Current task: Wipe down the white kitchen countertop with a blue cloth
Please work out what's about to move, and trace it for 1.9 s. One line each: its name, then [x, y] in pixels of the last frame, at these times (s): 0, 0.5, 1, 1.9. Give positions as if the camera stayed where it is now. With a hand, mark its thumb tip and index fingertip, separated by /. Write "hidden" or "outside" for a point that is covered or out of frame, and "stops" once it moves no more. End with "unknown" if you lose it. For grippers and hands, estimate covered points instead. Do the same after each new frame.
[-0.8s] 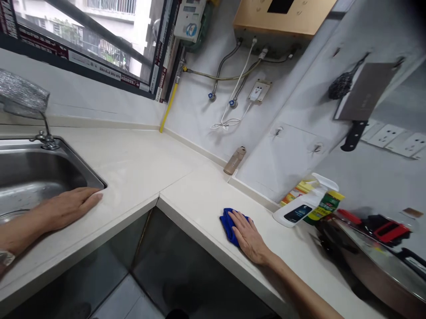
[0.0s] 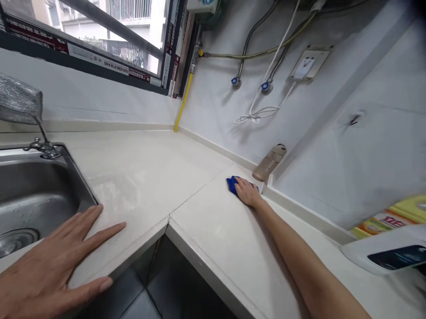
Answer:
blue cloth: [239, 186] [234, 183] [167, 194] [230, 290]
right hand: [236, 185]/[235, 178] [229, 178]/[231, 174] [160, 197]/[161, 182] [222, 310]/[208, 271]

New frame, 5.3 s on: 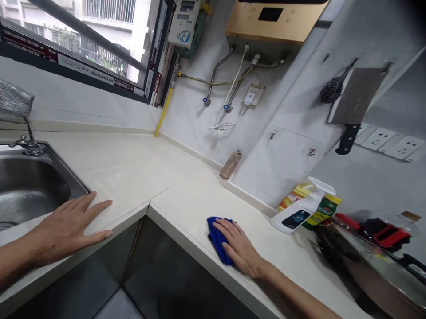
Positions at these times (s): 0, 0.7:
blue cloth: [222, 237] [209, 181]
right hand: [222, 244]/[213, 224] [206, 179]/[207, 176]

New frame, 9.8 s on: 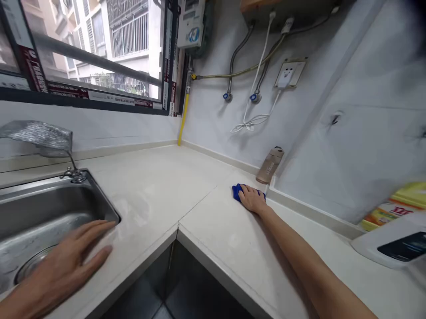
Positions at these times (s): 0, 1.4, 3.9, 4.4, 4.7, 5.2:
blue cloth: [245, 193] [189, 207] [252, 244] [234, 192] [246, 185] [210, 194]
left hand: [106, 249]/[110, 226] [118, 297]/[116, 234] [121, 280]/[118, 231] unknown
right hand: [240, 191]/[240, 186] [179, 206]/[181, 196] [250, 247]/[241, 227] [232, 191]/[229, 184] [242, 184]/[242, 180] [202, 193]/[205, 186]

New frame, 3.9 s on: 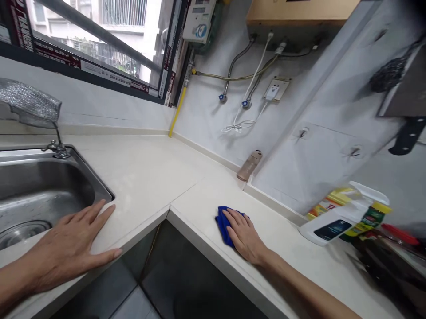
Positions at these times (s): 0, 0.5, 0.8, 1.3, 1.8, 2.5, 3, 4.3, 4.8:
blue cloth: [230, 225] [218, 185] [229, 181] [197, 184] [179, 197] [230, 205] [244, 228] [246, 215] [249, 212]
right hand: [228, 227]/[222, 212] [217, 184]/[215, 178] [225, 179]/[225, 176] [191, 182]/[193, 177] [172, 198]/[173, 187] [228, 204]/[229, 196] [243, 231]/[240, 215] [241, 205]/[245, 205] [246, 203]/[247, 205]

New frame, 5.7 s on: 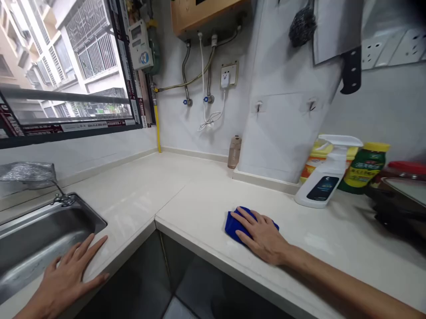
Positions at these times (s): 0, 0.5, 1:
blue cloth: [246, 227] [229, 213] [266, 269]
right hand: [238, 230]/[232, 212] [217, 216]/[220, 202] [260, 286]/[245, 253]

